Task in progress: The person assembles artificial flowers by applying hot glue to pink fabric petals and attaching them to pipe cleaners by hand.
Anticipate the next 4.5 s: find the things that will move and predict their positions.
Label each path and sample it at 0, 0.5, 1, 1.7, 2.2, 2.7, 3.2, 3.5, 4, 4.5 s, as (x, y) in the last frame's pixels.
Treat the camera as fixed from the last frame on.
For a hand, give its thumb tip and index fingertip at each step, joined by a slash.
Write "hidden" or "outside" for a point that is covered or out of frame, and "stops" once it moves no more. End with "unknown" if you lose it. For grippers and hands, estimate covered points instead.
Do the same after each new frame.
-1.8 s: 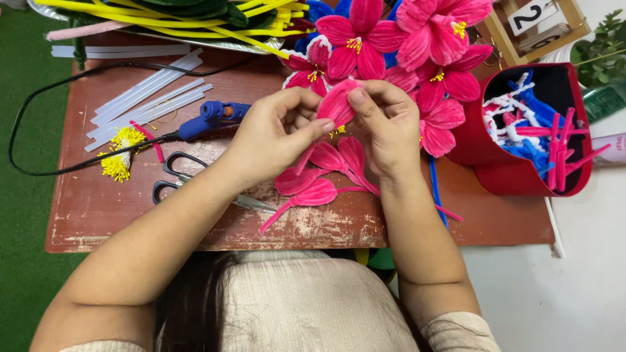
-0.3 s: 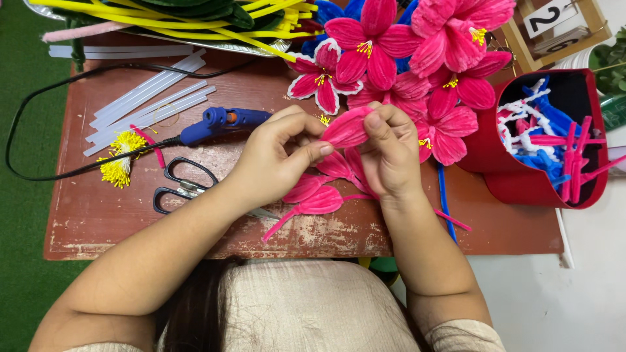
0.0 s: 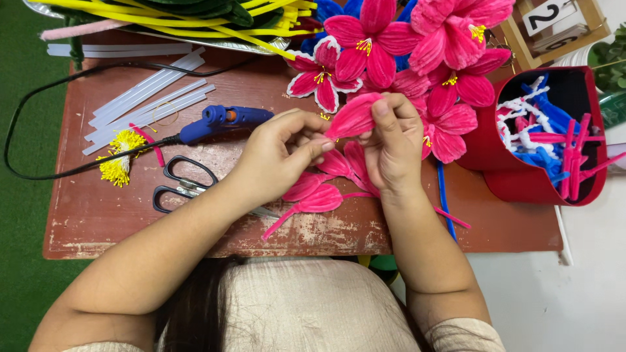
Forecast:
pink pipe-cleaner petal: (353, 116) (353, 97) (354, 97) (345, 85) (355, 91) (383, 90) (375, 81) (367, 87) (355, 89) (354, 99)
blue hot glue gun: (223, 119) (223, 119) (223, 119) (223, 119) (223, 119) (226, 119) (228, 119) (226, 110) (252, 121) (252, 128)
left hand: (328, 144)/(331, 129) (326, 138)/(319, 117) (328, 136)/(327, 130) (323, 133)/(324, 125) (330, 136)/(330, 128) (281, 164)/(264, 130) (235, 148)/(214, 116) (226, 130)/(221, 109) (271, 139)/(258, 121) (267, 145)/(251, 130)
right hand: (381, 104)/(379, 109) (344, 118)/(346, 114) (337, 121)/(340, 113) (338, 120)/(334, 126) (340, 120)/(340, 124) (355, 115)/(358, 107) (366, 112)/(359, 111) (353, 117)/(358, 99) (344, 119)/(346, 110) (337, 125)/(340, 119)

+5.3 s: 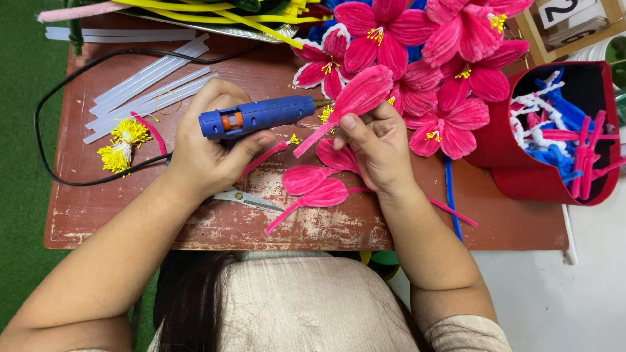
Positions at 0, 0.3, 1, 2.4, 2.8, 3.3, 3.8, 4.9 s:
pink pipe-cleaner petal: (363, 93) (362, 94) (360, 95) (363, 93) (366, 92) (367, 91) (359, 88) (455, 71)
left hand: (273, 134)/(257, 117) (274, 135)/(257, 119) (272, 135)/(255, 121) (273, 135)/(256, 125) (274, 137)/(257, 123) (277, 139)/(256, 130) (276, 143)/(252, 131) (253, 99)/(217, 57)
right hand: (345, 120)/(349, 111) (345, 123)/(349, 112) (342, 124)/(345, 115) (345, 123)/(349, 112) (347, 121)/(352, 112) (349, 119)/(355, 111) (347, 118)/(348, 104) (426, 97)/(428, 85)

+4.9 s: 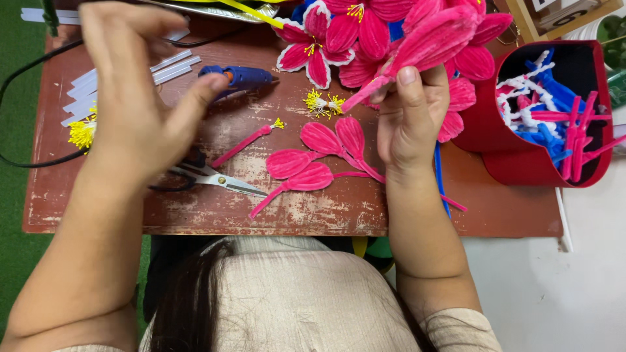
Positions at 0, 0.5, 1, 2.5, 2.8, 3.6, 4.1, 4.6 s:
pink pipe-cleaner petal: (431, 41) (427, 43) (421, 37) (370, 54) (368, 53) stops
pink pipe-cleaner petal: (320, 138) (333, 144) (297, 126) (283, 39) (298, 47) (309, 50) (312, 51) (315, 48)
left hand: (222, 70)/(179, 24) (322, 148)/(332, 129) (302, 141)/(311, 130) (292, 73)/(271, 47) (298, 81)/(279, 55) (319, 83)/(299, 64) (322, 87)/(301, 64) (320, 88)/(310, 69)
right hand: (403, 70)/(406, 58) (403, 72)/(407, 56) (399, 73)/(404, 53) (355, 87)/(363, 60) (352, 86)/(361, 66) (351, 91)/(360, 79) (350, 92)/(359, 84) (346, 92)/(356, 85)

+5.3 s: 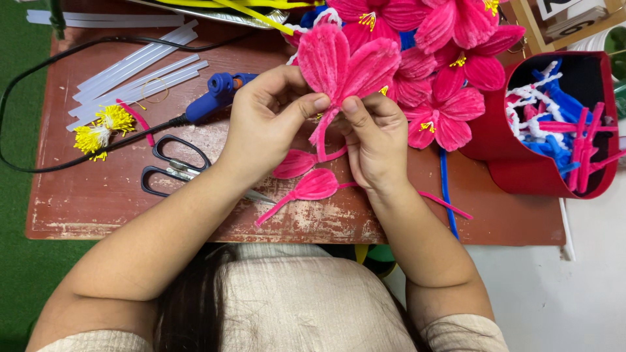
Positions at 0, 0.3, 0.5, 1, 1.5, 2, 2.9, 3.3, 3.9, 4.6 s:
pink pipe-cleaner petal: (370, 69) (366, 73) (365, 73) (365, 73) (363, 73) (361, 71) stops
left hand: (327, 98)/(321, 92) (323, 100)/(320, 96) (320, 102)/(319, 96) (320, 102)/(317, 103) (320, 102)/(311, 108) (320, 103)/(310, 108) (318, 102)/(312, 105) (318, 102)/(307, 107) stops
right hand: (347, 104)/(353, 109) (345, 106)/(351, 111) (344, 107)/(349, 109) (343, 108)/(347, 102) (341, 107)/(344, 101) (339, 107)/(344, 113) (338, 107)/(340, 100) stops

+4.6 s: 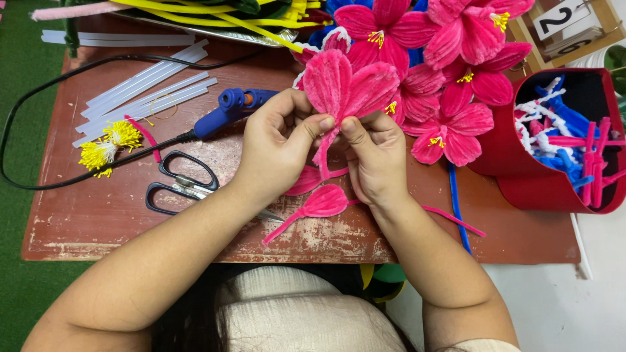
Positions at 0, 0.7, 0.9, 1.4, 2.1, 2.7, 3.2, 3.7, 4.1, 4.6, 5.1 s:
pink pipe-cleaner petal: (370, 90) (371, 89) (370, 87) (370, 87) (371, 86) (371, 87) (371, 89) (374, 76) (378, 84) (371, 85) (371, 80)
left hand: (329, 117)/(316, 124) (329, 117)/(316, 123) (328, 116)/(315, 124) (329, 116)/(314, 124) (331, 118)/(321, 122) (333, 120)/(324, 123) (333, 120)/(322, 123) (334, 115)/(320, 117) (333, 117)/(327, 109) (329, 115)/(325, 113) (327, 111)/(320, 116)
right hand: (346, 123)/(348, 118) (346, 122)/(346, 118) (347, 123)/(346, 119) (346, 122)/(347, 121) (349, 121)/(348, 118) (349, 122)/(349, 119) (349, 124)/(349, 119) (360, 115)/(346, 123) (351, 121)/(352, 126) (343, 119)/(343, 126) (345, 119)/(342, 125)

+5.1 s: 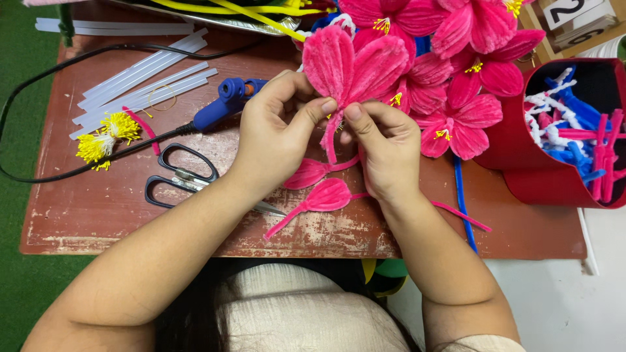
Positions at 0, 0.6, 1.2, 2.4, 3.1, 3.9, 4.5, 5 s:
pink pipe-cleaner petal: (377, 68) (378, 79) (382, 80) (425, 68) (443, 71) (436, 83) (438, 69) (423, 76)
pink pipe-cleaner petal: (329, 63) (331, 70) (338, 70) (381, 48) (402, 47) (402, 55) (407, 48) (394, 59)
blue hot glue gun: (231, 95) (231, 95) (231, 95) (231, 95) (252, 74) (289, 125) (256, 93) (251, 101)
left hand: (331, 100)/(323, 106) (329, 105)/(318, 115) (333, 106)/(322, 106) (224, 114)/(187, 87) (258, 100)/(236, 87) (305, 150)/(280, 122) (267, 115)/(249, 97) (174, 85)/(171, 85)
right hand: (349, 109)/(345, 116) (343, 116)/(344, 118) (344, 116)/(346, 117) (378, 100)/(387, 89) (391, 97)/(392, 106) (385, 112)/(385, 102) (392, 101)/(385, 105) (389, 116)/(381, 132)

